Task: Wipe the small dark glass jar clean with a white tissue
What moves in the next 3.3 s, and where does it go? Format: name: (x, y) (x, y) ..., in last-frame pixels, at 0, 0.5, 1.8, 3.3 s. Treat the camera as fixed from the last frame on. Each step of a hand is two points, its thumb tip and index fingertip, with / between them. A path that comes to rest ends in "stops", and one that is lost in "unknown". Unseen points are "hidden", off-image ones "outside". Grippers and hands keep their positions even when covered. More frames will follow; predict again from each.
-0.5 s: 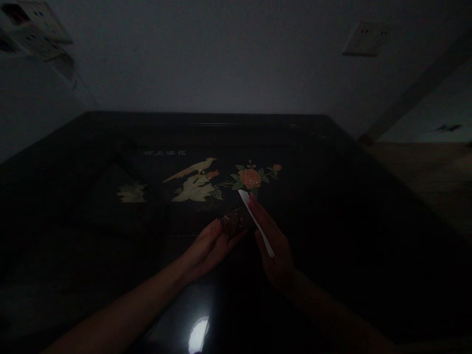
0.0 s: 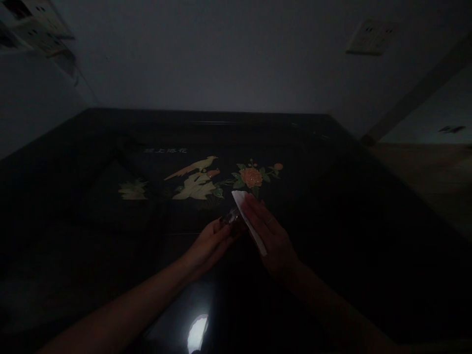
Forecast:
small dark glass jar: (232, 220) (219, 222) (231, 223) (237, 216)
white folded tissue: (249, 221) (237, 226) (253, 222) (262, 212)
left hand: (234, 224)/(242, 219) (240, 227)/(235, 215) (240, 236)/(242, 208) (229, 227)/(240, 211)
right hand: (254, 232)/(245, 207) (247, 239)/(225, 220) (256, 232)/(245, 204) (260, 220)/(252, 195)

